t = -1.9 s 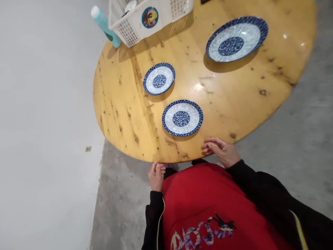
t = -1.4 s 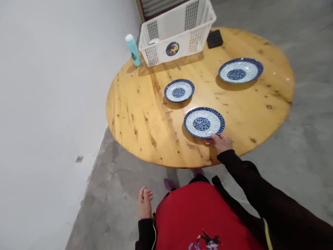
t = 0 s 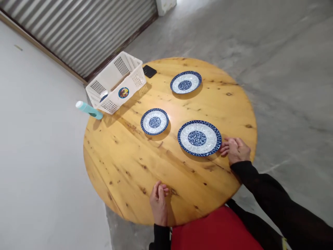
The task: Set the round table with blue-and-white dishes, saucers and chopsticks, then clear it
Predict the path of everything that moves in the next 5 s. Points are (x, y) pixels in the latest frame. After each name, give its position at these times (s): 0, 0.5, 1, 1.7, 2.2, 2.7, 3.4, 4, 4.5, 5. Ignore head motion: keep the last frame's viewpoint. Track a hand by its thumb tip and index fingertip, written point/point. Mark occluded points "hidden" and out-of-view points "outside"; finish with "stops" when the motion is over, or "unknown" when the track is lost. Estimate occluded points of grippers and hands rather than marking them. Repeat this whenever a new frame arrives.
blue-and-white plate: (155, 122) (155, 122) (155, 122) (159, 120) (148, 154) (146, 178) (146, 177) (150, 177) (146, 176) (145, 177)
left hand: (161, 184)/(162, 182) (144, 159)/(146, 158) (143, 131)/(144, 130) (146, 127)/(145, 122) (135, 158)/(133, 149) (133, 179)/(133, 168) (133, 178)/(134, 168) (133, 179)/(135, 173) (132, 180)/(135, 182) (125, 189)/(129, 185)
right hand: (225, 139)/(225, 141) (233, 138)/(233, 141) (173, 121)/(173, 121) unknown

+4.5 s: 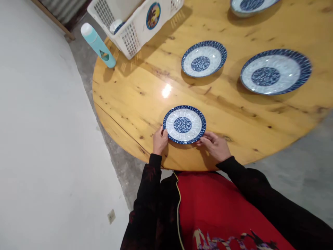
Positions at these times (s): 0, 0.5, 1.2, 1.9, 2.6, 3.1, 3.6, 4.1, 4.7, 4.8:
blue-and-white plate: (203, 60) (203, 60) (203, 60) (203, 60) (203, 60) (203, 60) (157, 85) (119, 107) (120, 101) (119, 101)
left hand: (166, 130)/(169, 132) (161, 138)/(159, 137) (172, 168)/(169, 165) (121, 171)/(123, 166) (125, 152)/(128, 149) (129, 139)/(133, 138) (126, 139)/(130, 137) (113, 115)/(117, 118) (114, 109)/(113, 112) (114, 108)/(112, 112)
right hand: (198, 137)/(199, 135) (221, 144)/(218, 144) (223, 145)/(220, 144) (159, 167)/(161, 164) (158, 131)/(160, 130) unknown

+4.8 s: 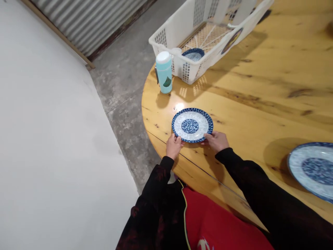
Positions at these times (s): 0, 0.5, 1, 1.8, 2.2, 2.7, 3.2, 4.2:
left hand: (183, 135)/(179, 139) (176, 137)/(176, 139) (182, 131)/(181, 135) (183, 133)/(181, 134) (183, 132)/(182, 133) (182, 131)/(183, 131) (183, 131)/(182, 131) (184, 129)/(181, 134)
right hand: (202, 135)/(204, 136) (219, 168)/(217, 170) (217, 173)/(215, 178) (215, 175)/(215, 179) (216, 175)/(214, 179) (216, 173)/(215, 177) (216, 173)/(215, 178) (215, 170)/(214, 177)

